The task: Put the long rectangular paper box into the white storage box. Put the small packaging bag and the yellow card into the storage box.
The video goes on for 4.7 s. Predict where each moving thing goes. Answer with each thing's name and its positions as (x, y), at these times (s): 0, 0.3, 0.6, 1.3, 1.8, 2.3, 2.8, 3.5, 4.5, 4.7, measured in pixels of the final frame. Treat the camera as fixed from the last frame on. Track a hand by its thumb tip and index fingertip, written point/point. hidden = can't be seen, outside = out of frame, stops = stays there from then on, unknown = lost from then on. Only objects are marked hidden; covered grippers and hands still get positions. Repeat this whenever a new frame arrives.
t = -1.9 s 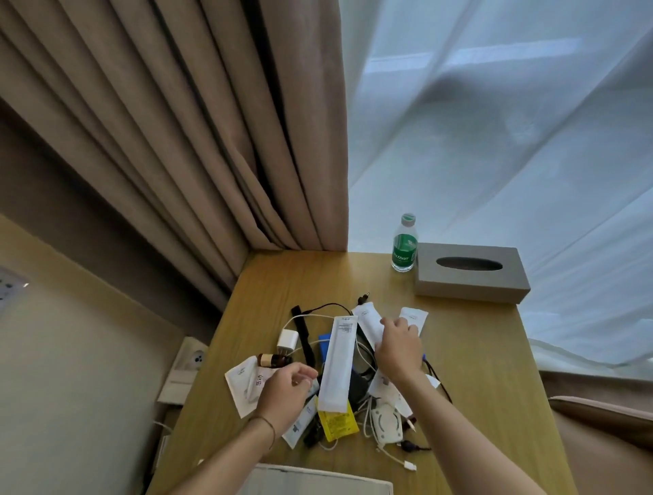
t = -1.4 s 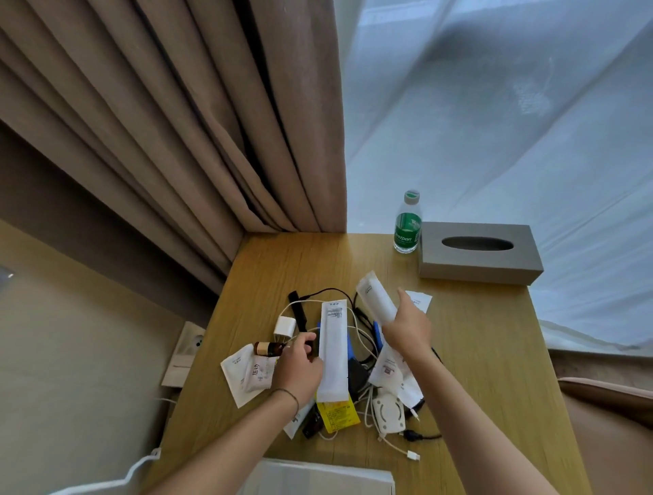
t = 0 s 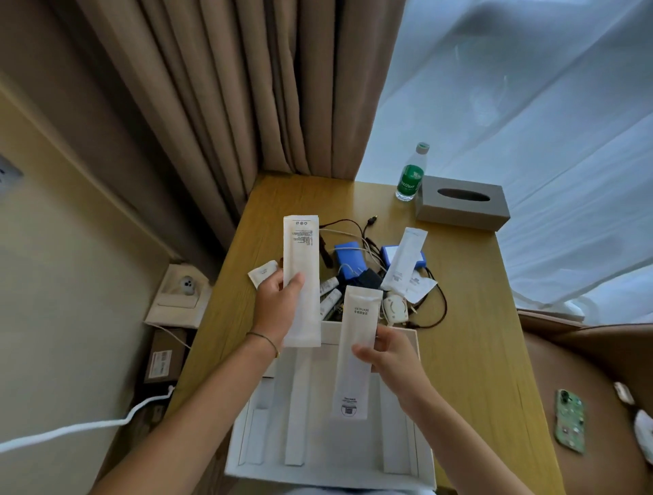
long white packet with logo: (356, 353) (336, 390) (332, 403) (326, 438) (323, 426) (321, 415) stops
long white packet with printed text: (301, 281) (275, 302) (258, 322) (309, 377) (337, 399) (347, 399) stops
long white packet with logo: (404, 260) (404, 260) (404, 260) (404, 260) (404, 260) (404, 260) (404, 260) (404, 261) (453, 293) (456, 301)
left hand: (300, 274)/(306, 270) (271, 293)/(277, 293) (254, 312)/(259, 312) (304, 366)/(313, 361) (335, 394)/(339, 391) (347, 399)/(336, 405) (367, 351)/(369, 357) (373, 294)/(385, 295) (422, 282)/(404, 270) (417, 286)/(404, 266)
right hand: (354, 349)/(352, 331) (334, 383)/(333, 371) (330, 392)/(329, 384) (325, 377)/(344, 391) (371, 353)/(363, 362) (381, 356)/(374, 363) (405, 309)/(398, 314) (407, 263)/(415, 266) (455, 296)/(458, 285) (457, 303)/(458, 291)

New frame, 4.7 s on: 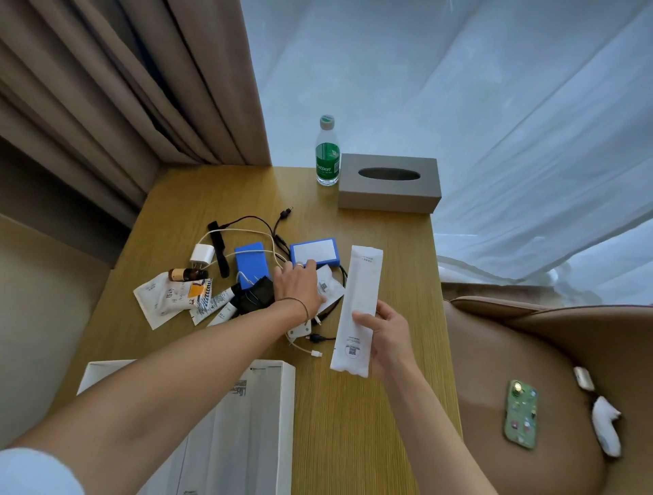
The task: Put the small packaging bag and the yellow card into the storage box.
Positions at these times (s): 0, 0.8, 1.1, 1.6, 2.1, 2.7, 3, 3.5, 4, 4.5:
long white packet with logo: (357, 311) (271, 377) (229, 416) (223, 447) (249, 432) (252, 452) stops
small white sachet: (329, 288) (248, 299) (174, 345) (154, 395) (173, 421) (214, 452) (223, 469) stops
pink packet with striped edge: (185, 295) (185, 295) (185, 295) (185, 295) (185, 295) (185, 295) (185, 295) (185, 295) (185, 295) (163, 291)
left hand: (325, 291)/(311, 268) (239, 291)/(246, 295) (155, 336)/(169, 333) (131, 389)/(140, 400) (151, 419)/(158, 416) (185, 461)/(195, 428) (205, 460)/(213, 431) (180, 428)/(195, 395) (73, 350)/(83, 329) (68, 349)/(76, 332)
right hand: (352, 317)/(356, 301) (270, 351)/(268, 353) (223, 391)/(225, 401) (229, 424)/(220, 456) (253, 431)/(249, 422) (239, 421)/(239, 437) (230, 405)/(236, 413) (199, 344)/(200, 350) (176, 304)/(170, 289) (178, 301)/(167, 281)

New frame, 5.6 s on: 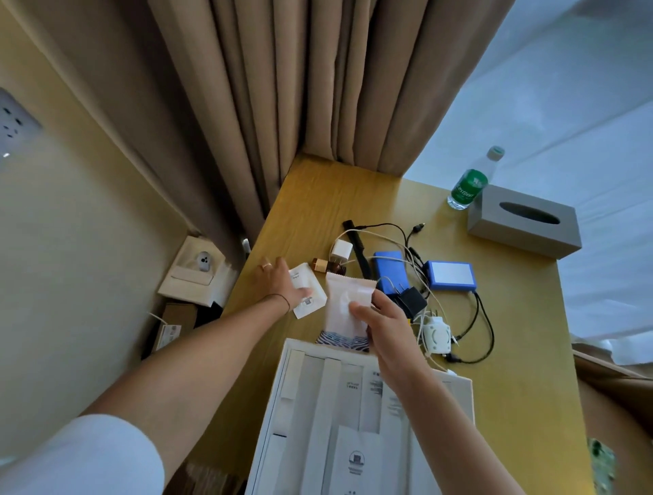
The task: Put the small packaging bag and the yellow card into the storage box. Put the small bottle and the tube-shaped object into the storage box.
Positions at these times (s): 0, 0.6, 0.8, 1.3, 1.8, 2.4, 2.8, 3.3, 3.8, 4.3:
pink packet with striped edge: (347, 311) (370, 379) (366, 413) (359, 405) (367, 408) stops
small white sachet: (307, 290) (279, 288) (276, 299) (313, 391) (361, 431) (400, 424) (405, 421) stops
yellow card packet: (398, 333) (398, 333) (398, 333) (398, 333) (398, 333) (398, 333) (398, 333) (398, 333) (391, 328) (418, 310)
left hand: (310, 292)/(287, 270) (278, 279)/(271, 272) (270, 285)/(265, 275) (307, 370)/(309, 355) (353, 420)/(361, 400) (402, 413)/(396, 405) (404, 395)/(395, 402) (377, 341)/(389, 343) (356, 315)/(366, 320) (352, 297)/(360, 290)
right hand: (351, 307)/(347, 297) (365, 393)/(363, 363) (361, 412)/(362, 396) (361, 405)/(362, 395) (410, 401)/(404, 384) (452, 452)/(436, 420) (469, 411)/(452, 392) (408, 328)/(388, 319) (402, 321)/(396, 318) (435, 302)/(434, 300)

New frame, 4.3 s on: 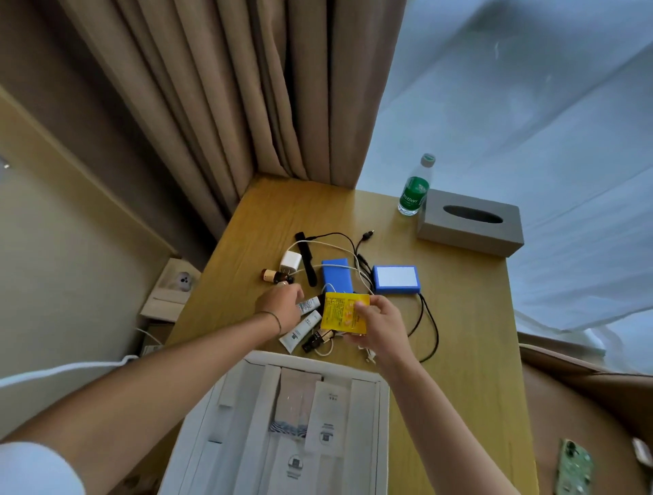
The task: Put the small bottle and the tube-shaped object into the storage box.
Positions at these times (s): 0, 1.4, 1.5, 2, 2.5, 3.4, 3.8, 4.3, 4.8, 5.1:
yellow card packet: (345, 312) (315, 454) (317, 461) (318, 492) (325, 481) stops
white tube with dense print and black cap: (308, 305) (274, 327) (266, 340) (242, 408) (233, 459) stops
white tube with logo and black cap: (300, 332) (300, 332) (300, 332) (300, 332) (300, 332) (300, 332) (290, 335) (294, 294) (292, 298) (284, 294)
left hand: (293, 304)/(302, 298) (277, 326)/(275, 318) (272, 340)/(270, 332) (246, 403)/(257, 373) (238, 436)/(248, 417) (256, 394)/(269, 385) (226, 326)/(240, 327) (245, 290)/(257, 287) (275, 281)/(279, 269) (272, 287)/(270, 279)
right hand: (355, 303)/(355, 301) (330, 442)/(333, 451) (334, 449)/(330, 456) (332, 457)/(319, 451) (294, 440)/(289, 416) (305, 315)/(291, 314) (301, 329)/(295, 319) (289, 295)/(295, 293) (287, 296)/(293, 295) (280, 293)/(282, 294)

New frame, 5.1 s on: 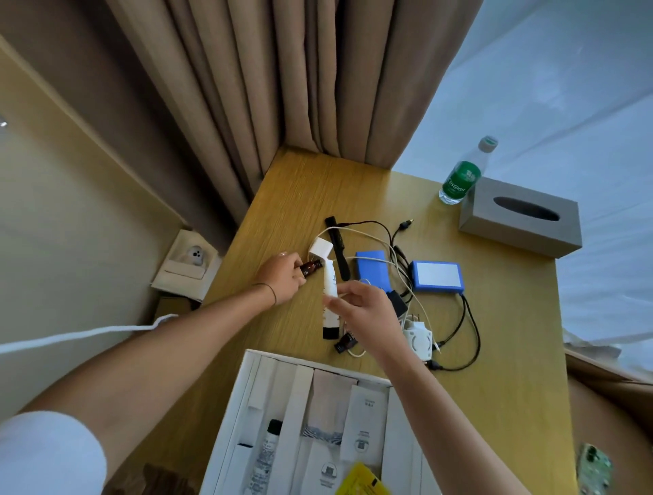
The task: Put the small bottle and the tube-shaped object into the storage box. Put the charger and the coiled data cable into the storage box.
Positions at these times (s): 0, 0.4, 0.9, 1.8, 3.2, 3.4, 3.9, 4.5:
white tube with logo and black cap: (331, 299) (305, 344) (266, 455) (259, 482) (264, 478) stops
small brown bottle: (308, 268) (280, 280) (227, 326) (249, 391) hidden hidden hidden (276, 401)
small brown bottle: (346, 343) (346, 343) (346, 343) (346, 343) (346, 343) (348, 347) (353, 314) (374, 280)
left hand: (303, 278)/(301, 269) (288, 297)/(279, 285) (248, 345)/(239, 316) (263, 405)/(262, 374) (286, 400)/(287, 368) (286, 401)/(282, 371) (311, 399)/(328, 389) (319, 264)/(325, 248)
right hand: (324, 296)/(326, 296) (302, 337)/(312, 328) (266, 449)/(277, 419) (264, 440)/(271, 415) (370, 331)/(358, 331) (359, 335)/(351, 329) (354, 322)/(351, 308) (370, 277)/(366, 273)

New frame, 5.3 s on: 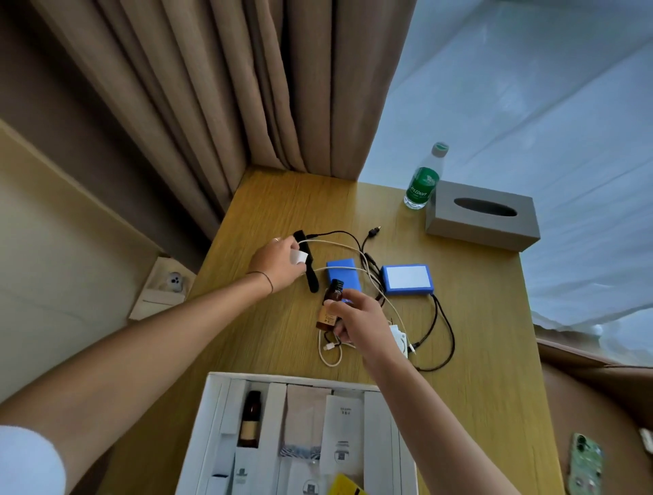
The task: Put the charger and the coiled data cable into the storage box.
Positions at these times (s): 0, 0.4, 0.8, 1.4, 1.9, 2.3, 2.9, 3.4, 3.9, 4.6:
small brown bottle: (330, 305) (279, 356) (247, 432) (240, 429) (246, 430) stops
white cube charger: (298, 258) (266, 275) (214, 334) (193, 387) (264, 452) (302, 486) outside outside stops
left hand: (303, 265)/(296, 254) (266, 279)/(267, 267) (210, 342)/(210, 322) (189, 397)/(191, 372) (264, 471)/(261, 448) outside/(301, 478) (297, 492)/(289, 494) (321, 486)/(321, 483) (335, 380)/(346, 369) (351, 341)/(356, 329)
right hand: (327, 303)/(325, 297) (281, 339)/(282, 335) (250, 419)/(263, 405) (238, 415)/(256, 420) (304, 411)/(294, 413) (337, 432)/(326, 431) (336, 439)/(326, 443) (343, 432)/(332, 435) (403, 343)/(392, 339) (379, 344)/(390, 316)

